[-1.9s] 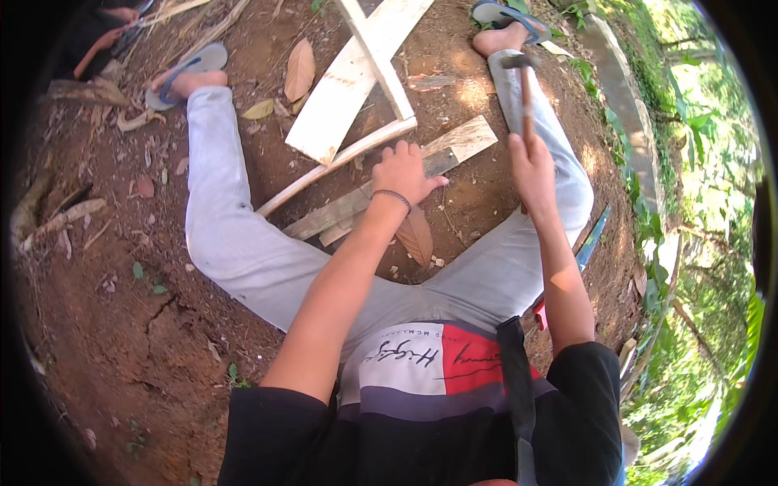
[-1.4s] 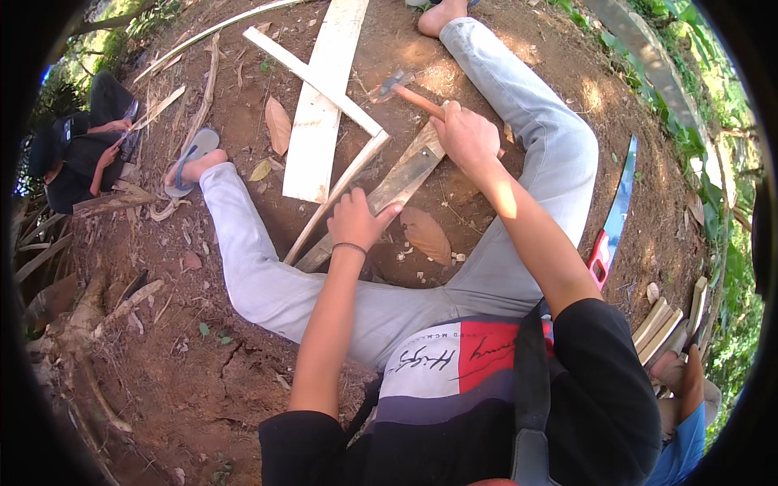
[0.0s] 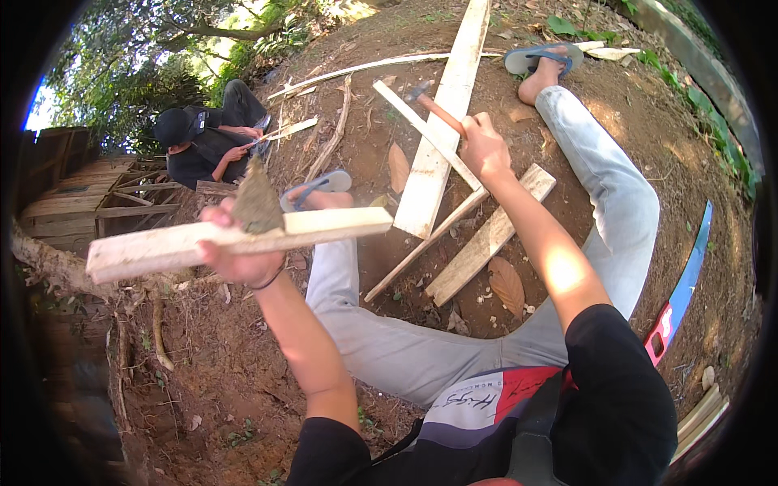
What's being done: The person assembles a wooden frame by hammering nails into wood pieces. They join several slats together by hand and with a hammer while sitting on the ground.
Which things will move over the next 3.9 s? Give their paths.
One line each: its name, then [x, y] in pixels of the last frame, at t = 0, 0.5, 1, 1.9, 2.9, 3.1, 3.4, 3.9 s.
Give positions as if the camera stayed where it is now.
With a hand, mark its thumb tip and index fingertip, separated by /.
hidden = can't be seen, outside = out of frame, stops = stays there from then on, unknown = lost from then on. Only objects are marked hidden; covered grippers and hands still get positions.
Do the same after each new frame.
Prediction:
wooden-handled hammer: [444, 115] [431, 114] [478, 156] [477, 167] [485, 171] [490, 151] [502, 71] [429, 5]
long weathered wooden slat: [243, 238] [250, 209] [307, 223] [308, 240] [292, 234] [290, 233] [292, 243] [298, 247]
L-shaped frame of pale slats: [459, 168] [455, 164] [453, 153] [451, 161] [463, 163] [460, 170] [431, 205] [431, 205]
left hand: [198, 246]/[228, 219] [253, 213]/[244, 182] [330, 213]/[312, 153] [338, 229]/[321, 172] [347, 217]/[326, 153] [342, 220]/[320, 156] [341, 220]/[320, 158] [350, 219]/[330, 161]
right hand: [465, 136]/[469, 127] [438, 148]/[451, 134] [462, 187]/[480, 173] [461, 193]/[481, 179] [465, 190]/[486, 180] [483, 179]/[501, 166] [524, 108]/[518, 99] [519, 21]/[552, 38]

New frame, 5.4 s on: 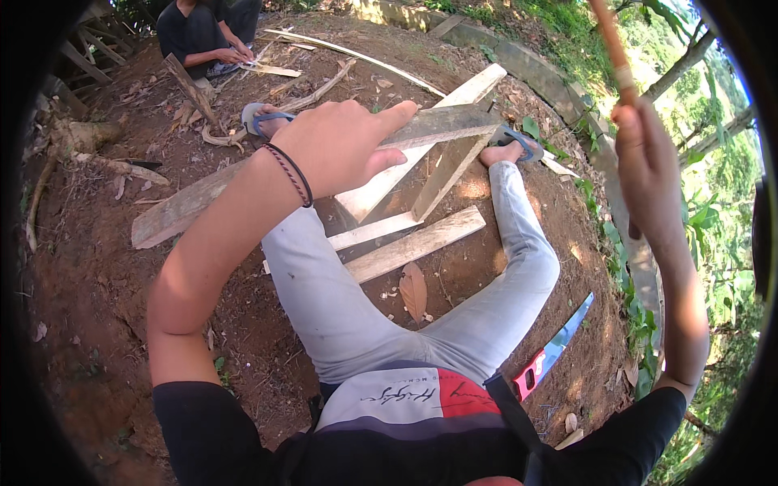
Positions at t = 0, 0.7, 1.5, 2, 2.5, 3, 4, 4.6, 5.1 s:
wooden-handled hammer: [620, 67] [636, 66] [557, 64] [536, 123] [679, 99] [663, 87] [580, 303] [504, 372] [504, 372]
long weathered wooden slat: [322, 152] [321, 153] [326, 148] [327, 147] [320, 152] [322, 150] [349, 135] [343, 97] [323, 95]
L-shaped frame of pale slats: [444, 180] [444, 180] [444, 180] [444, 180] [444, 180] [444, 180] [461, 192] [461, 193] [449, 188]
left hand: [397, 158]/[406, 106] [394, 157]/[406, 107] [387, 161]/[401, 110] [387, 162]/[402, 111] [384, 159]/[396, 111] [387, 157]/[400, 108] [359, 167]/[365, 111] [356, 138]/[383, 89] [368, 119]/[380, 79]
right hand: [609, 124]/[607, 129] [646, 104]/[631, 113] [606, 103]/[598, 124] [593, 156]/[596, 171] [672, 116]/[651, 144] [639, 130]/[627, 138] [555, 316]/[554, 322] [548, 389]/[551, 389] [538, 404]/[546, 399]

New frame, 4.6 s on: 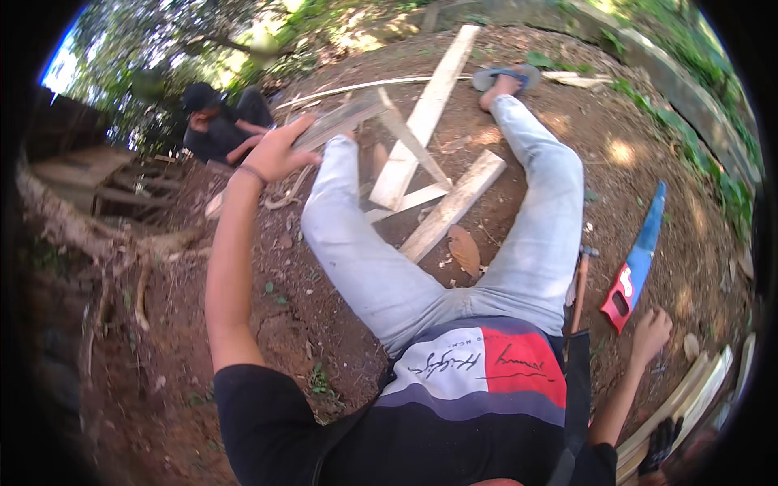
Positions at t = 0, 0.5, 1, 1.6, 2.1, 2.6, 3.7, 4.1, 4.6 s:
long weathered wooden slat: [292, 143] [290, 148] [303, 177] [300, 167] [307, 148] [310, 145] [304, 140] [303, 146] [305, 146]
L-shaped frame of pale slats: [419, 152] [408, 156] [396, 163] [386, 153] [400, 142] [394, 137] [394, 139] [391, 140] [408, 152]
left hand: [315, 161]/[314, 122] [323, 145]/[316, 117] [335, 169]/[324, 144] [346, 164]/[321, 143] [345, 150]/[321, 133] [339, 149]/[318, 133] [342, 143]/[319, 126] [341, 150]/[315, 130] [341, 119]/[352, 99]
right hand: [650, 312]/[655, 311] [653, 336]/[662, 327] [666, 349]/[678, 342] [664, 359]/[670, 353] [396, 155]/[387, 108] [378, 134]/[375, 119] [387, 142]/[378, 126] [381, 139]/[379, 133] [509, 179]/[521, 153]

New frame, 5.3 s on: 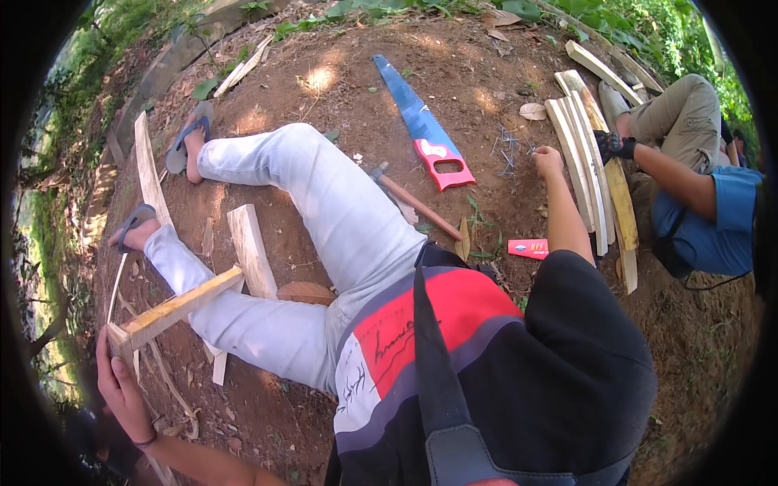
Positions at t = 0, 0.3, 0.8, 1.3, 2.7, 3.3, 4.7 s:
L-shaped frame of pale slats: [185, 305] [187, 303] [185, 303] [186, 302] [183, 302] [153, 341] [147, 334]
metal nail: hidden hidden [511, 172] [501, 159] [495, 169] [116, 326] [91, 347]
left hand: [112, 356]/[103, 329] [110, 353]/[101, 328] [110, 354]/[96, 328] [109, 355]/[96, 330] [108, 354]/[95, 333] [122, 354]/[106, 332] [102, 331]/[111, 327]
right hand: [534, 155]/[536, 153] [510, 174]/[512, 166] [511, 177]/[511, 175] [506, 165]/[503, 158] [505, 170]/[499, 163] [138, 319]/[137, 316] [273, 215]/[261, 205]

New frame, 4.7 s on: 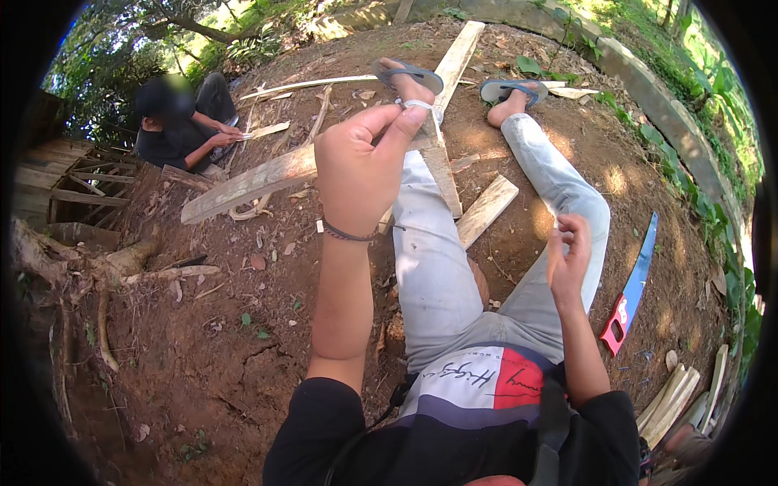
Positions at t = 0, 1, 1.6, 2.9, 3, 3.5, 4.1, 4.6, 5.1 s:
wooden-handled hammer: hidden [630, 256] [565, 136] [528, 23] [508, 71] [509, 113] [498, 88] [508, 105] [479, 102]
long weathered wooden slat: [304, 164] [302, 163] [295, 166] [298, 174] [295, 179] [303, 170] stops
L-shaped frame of pale slats: [442, 176] [433, 178] [427, 185] [419, 200] [416, 199] [429, 185] [423, 185] stops
metal nail: [400, 106] [404, 110] [403, 107] [408, 133] stops
left hand: [411, 115]/[408, 122] [423, 117]/[411, 122] [431, 117]/[418, 125] [440, 148]/[421, 135] [433, 157]/[417, 136] [391, 166]/[389, 128] [376, 149]/[388, 133] stops
right hand: [554, 233]/[559, 220] [621, 278]/[616, 288] [595, 210]/[582, 209] [601, 119]/[613, 128] [589, 141]/[601, 145] [582, 174]/[589, 175] [586, 157]/[609, 157] [590, 169]/[615, 172] [580, 163]/[608, 163]

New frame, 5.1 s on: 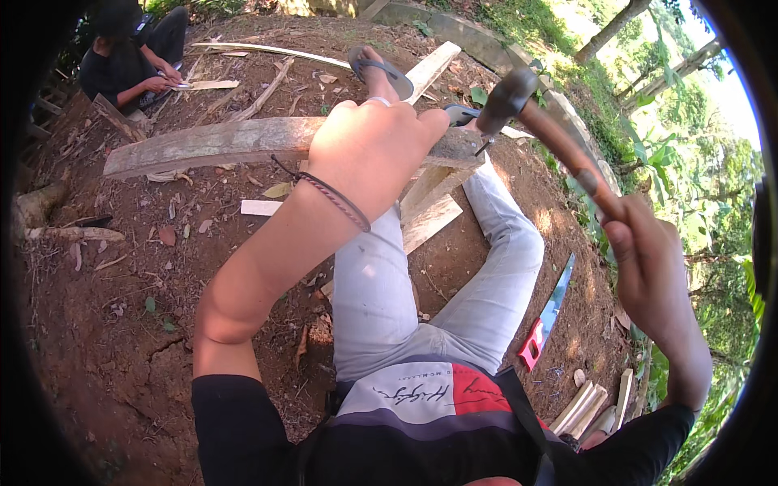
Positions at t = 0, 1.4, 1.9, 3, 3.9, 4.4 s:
wooden-handled hammer: [563, 147] [701, 139] [602, 119] [669, 168] [431, 113] [456, 137]
long weathered wooden slat: [298, 136] [298, 125] [300, 124] [309, 125] [339, 132] [355, 140]
L-shaped frame of pale slats: [428, 192] [429, 184] [431, 184] [441, 184] [430, 163] [438, 175]
left hand: [392, 138]/[414, 119] [400, 131]/[415, 118] [388, 128]/[424, 85] [378, 134]/[406, 112] [412, 168]/[390, 117] [415, 183]/[389, 128]
right hand: [617, 223]/[622, 226] [640, 217]/[638, 221] [599, 227]/[614, 228] [606, 208]/[599, 209] [417, 183]/[422, 152] [426, 191]/[433, 158]

